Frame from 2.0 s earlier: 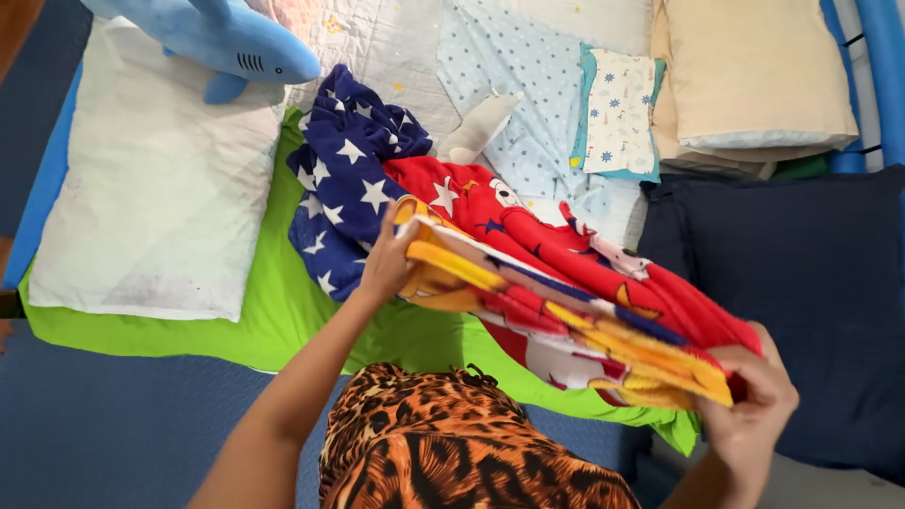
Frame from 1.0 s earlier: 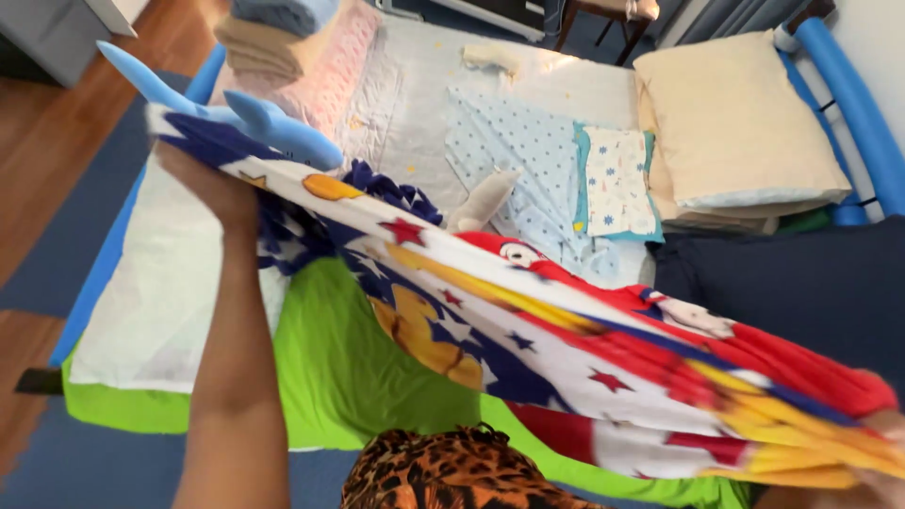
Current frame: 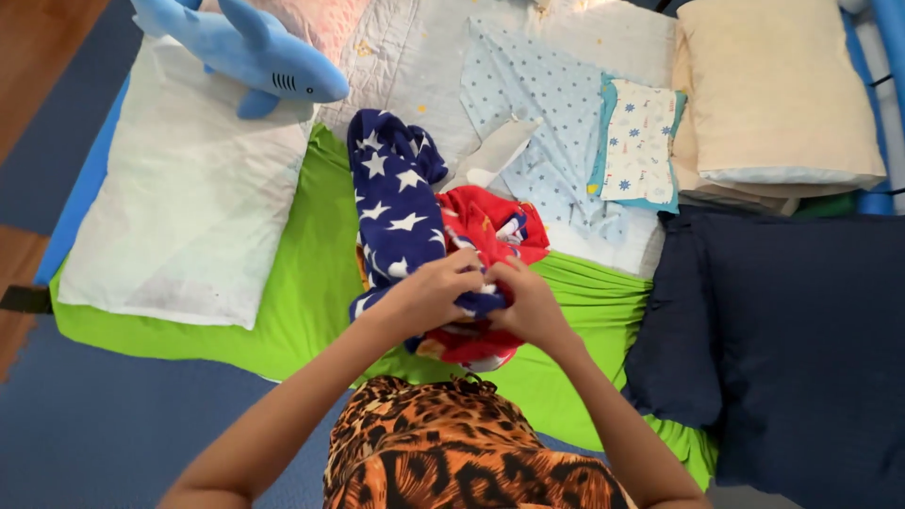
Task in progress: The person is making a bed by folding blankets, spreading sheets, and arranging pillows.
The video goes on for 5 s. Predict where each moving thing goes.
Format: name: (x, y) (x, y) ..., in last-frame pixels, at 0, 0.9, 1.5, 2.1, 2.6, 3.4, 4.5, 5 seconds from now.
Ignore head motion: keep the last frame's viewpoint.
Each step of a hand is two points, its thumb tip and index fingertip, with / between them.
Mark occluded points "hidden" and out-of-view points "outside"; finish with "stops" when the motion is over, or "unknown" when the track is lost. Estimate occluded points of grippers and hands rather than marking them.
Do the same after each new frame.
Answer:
red and blue star-patterned blanket: (438, 254) (455, 266) (456, 276) (453, 287) (458, 286) (462, 290) (456, 263) (462, 265)
left hand: (475, 305)/(479, 287) (480, 349)/(475, 332) (466, 344)/(463, 340) (386, 324)/(397, 308) (426, 332)/(421, 306) (426, 321)/(437, 305) (468, 314)/(465, 302) (475, 300)/(480, 296)
right hand: (485, 307)/(489, 280) (579, 251)/(590, 253) (567, 283)/(578, 279) (550, 360)/(560, 350) (555, 349)/(562, 342) (548, 386)/(562, 363) (516, 345)/(513, 336) (510, 373)/(505, 366)

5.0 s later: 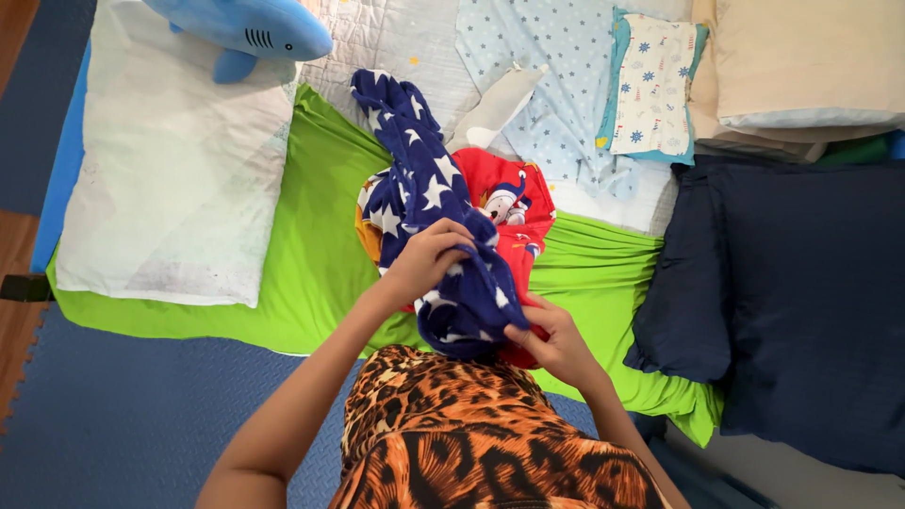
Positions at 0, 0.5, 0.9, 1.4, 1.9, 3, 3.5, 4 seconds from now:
red and blue star-patterned blanket: (450, 219) (455, 222) (457, 222) (461, 222) (476, 244) (473, 244) (475, 240) (495, 221)
left hand: (467, 257)/(472, 251) (491, 312)/(505, 301) (491, 289)/(493, 273) (503, 361)/(500, 341) (441, 313)/(446, 277) (516, 380)/(512, 379) (518, 404)/(521, 397) (555, 322)/(567, 304)
right hand: (510, 327)/(505, 320) (520, 303)/(547, 262) (530, 315)/(523, 311) (524, 349)/(512, 346) (624, 326)/(641, 298) (605, 414)/(596, 393) (537, 286)/(536, 273) (566, 293)/(560, 276)

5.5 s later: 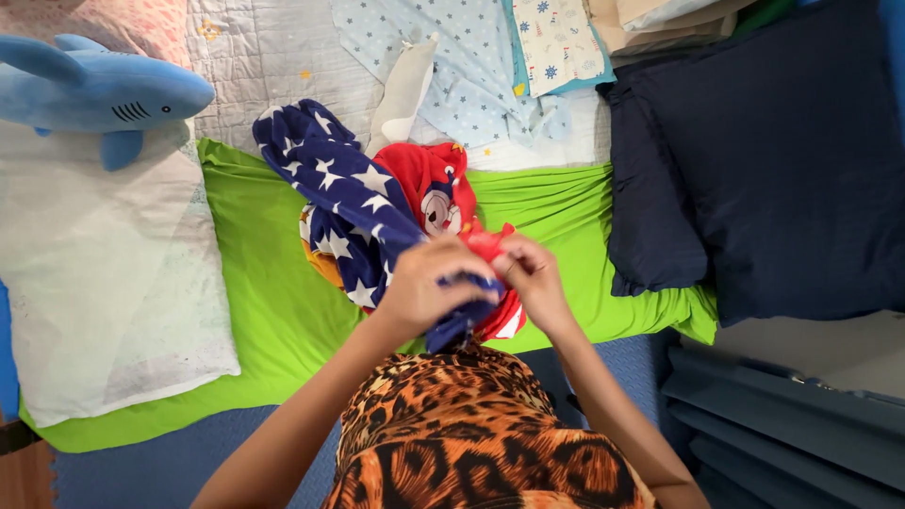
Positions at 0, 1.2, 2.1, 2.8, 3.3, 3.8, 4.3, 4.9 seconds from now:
red and blue star-patterned blanket: (396, 219) (319, 243) (363, 232) (522, 281) (550, 311) (549, 302) (543, 295) (548, 301)
left hand: (491, 305)/(488, 286) (114, 316)/(52, 337) (481, 301)/(466, 260) (430, 248)/(432, 229) (478, 262)/(509, 238) (475, 287)/(503, 250) (469, 300)/(496, 295) (524, 238)/(547, 234)
right hand: (497, 256)/(494, 252) (488, 107)/(476, 115) (460, 308)/(462, 257) (718, 445)/(729, 412) (722, 504)/(744, 481) (702, 495)/(730, 458) (692, 488)/(712, 449) (696, 477)/(723, 443)

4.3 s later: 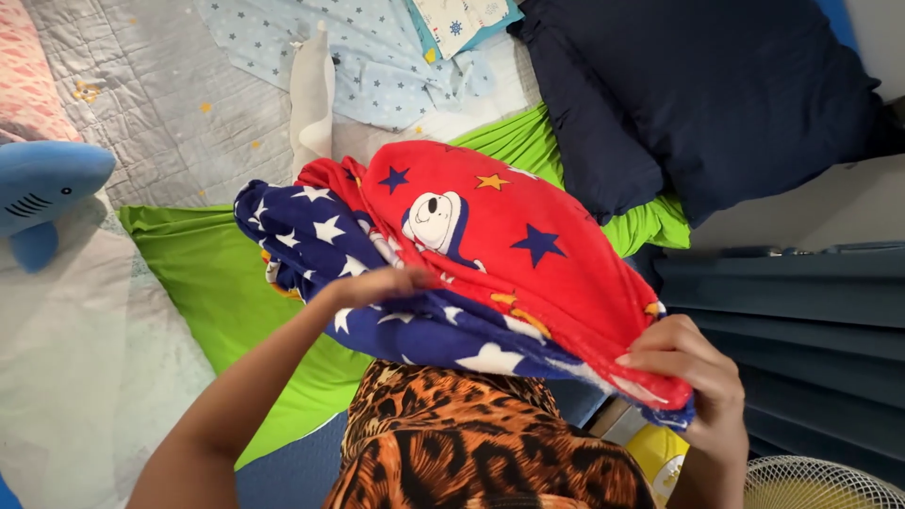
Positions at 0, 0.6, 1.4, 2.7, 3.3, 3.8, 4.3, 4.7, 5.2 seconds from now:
red and blue star-patterned blanket: (460, 271) (459, 275) (456, 275) (442, 266) (445, 264) (412, 248) (319, 200) (298, 213) (218, 321)
left hand: (406, 302)/(433, 288) (430, 223)/(449, 212) (447, 253)/(442, 244) (308, 235)/(302, 234) (403, 289)/(404, 265) (236, 154)/(226, 146) (37, 166)/(8, 123) (137, 215)/(108, 204) (229, 272)/(211, 241)
right hand: (621, 401)/(628, 357) (625, 389)/(638, 348) (619, 391)/(627, 353) (678, 254)/(687, 239) (692, 283)/(698, 276) (678, 250)/(678, 234) (592, 22)/outside outside (269, 237)/(196, 198)

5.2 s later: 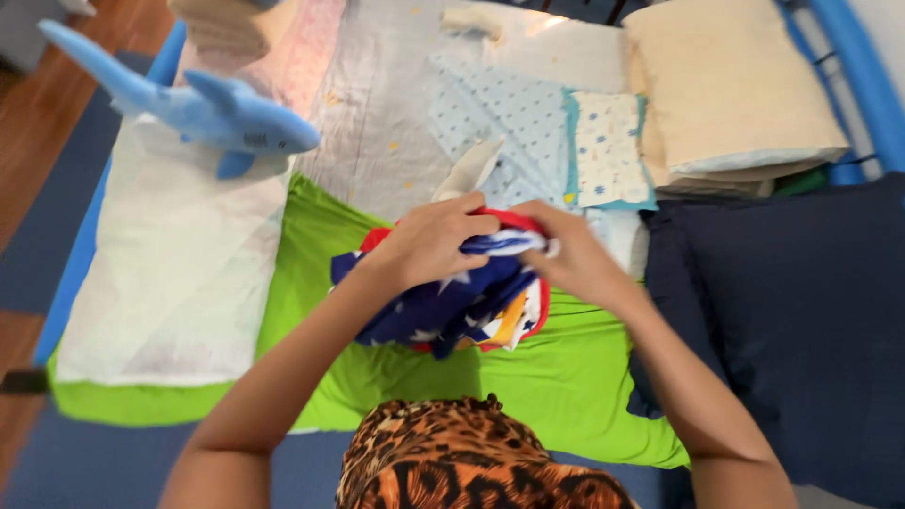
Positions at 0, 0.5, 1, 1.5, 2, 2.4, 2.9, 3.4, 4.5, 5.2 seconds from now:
red and blue star-patterned blanket: (452, 290) (467, 257) (479, 292) (483, 306) (470, 318) (470, 308) (471, 328) (486, 294) (458, 265) (378, 94)
long white and grey plush toy: (471, 170) (471, 170) (471, 170) (471, 170) (471, 170) (462, 184) (508, 174) (538, 145) stops
left hand: (480, 266)/(485, 242) (365, 226)/(362, 203) (296, 282)/(289, 278) (305, 275)/(303, 270) (370, 332)/(363, 319) (424, 271)/(398, 241) (526, 268)/(541, 257) (460, 329)/(466, 298) (329, 184)/(355, 193) (10, 163)/(14, 147)
right hand: (522, 262)/(506, 215) (614, 216)/(615, 222) (674, 261)/(680, 264) (687, 294)/(699, 289) (579, 362)/(584, 346) (555, 358)/(562, 340) (539, 389)/(547, 371) (603, 355)/(607, 328) (573, 196)/(572, 199) (659, 221)/(640, 193)

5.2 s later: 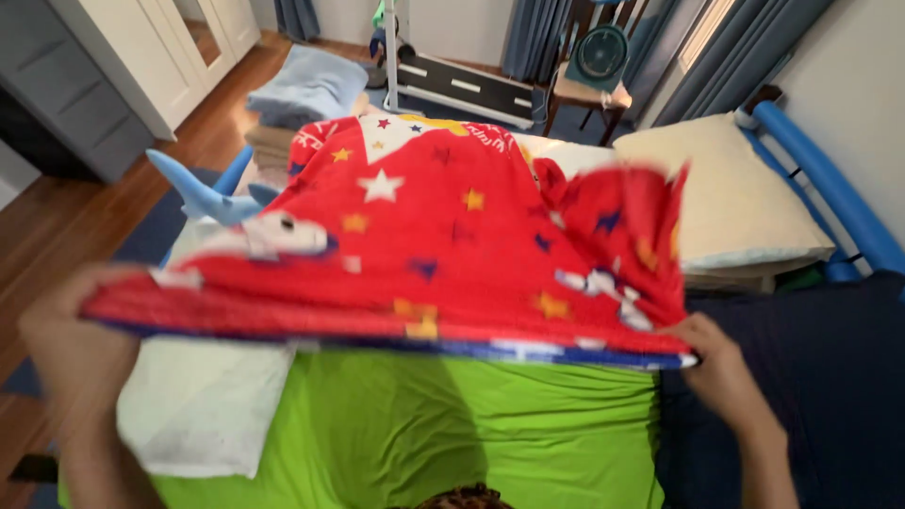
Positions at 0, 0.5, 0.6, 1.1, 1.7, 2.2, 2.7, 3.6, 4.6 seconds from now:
red and blue star-patterned blanket: (438, 240) (447, 337) (444, 340) (494, 336) (504, 372) (525, 401) (541, 397) (517, 373) (590, 385)
left hand: (134, 293)/(141, 281) (439, 428)/(462, 396) (483, 425)/(498, 397) (417, 341)/(417, 325) (538, 442)/(519, 401) (459, 448)/(468, 423) (332, 282)/(288, 280) (480, 382)/(478, 366) (536, 485)/(519, 421)
right hand: (682, 353)/(663, 326) (499, 460)/(502, 365) (482, 437)/(489, 369) (683, 430)/(702, 428) (744, 501)/(761, 503) outside outside (715, 474)/(735, 459) (752, 380)/(766, 373)

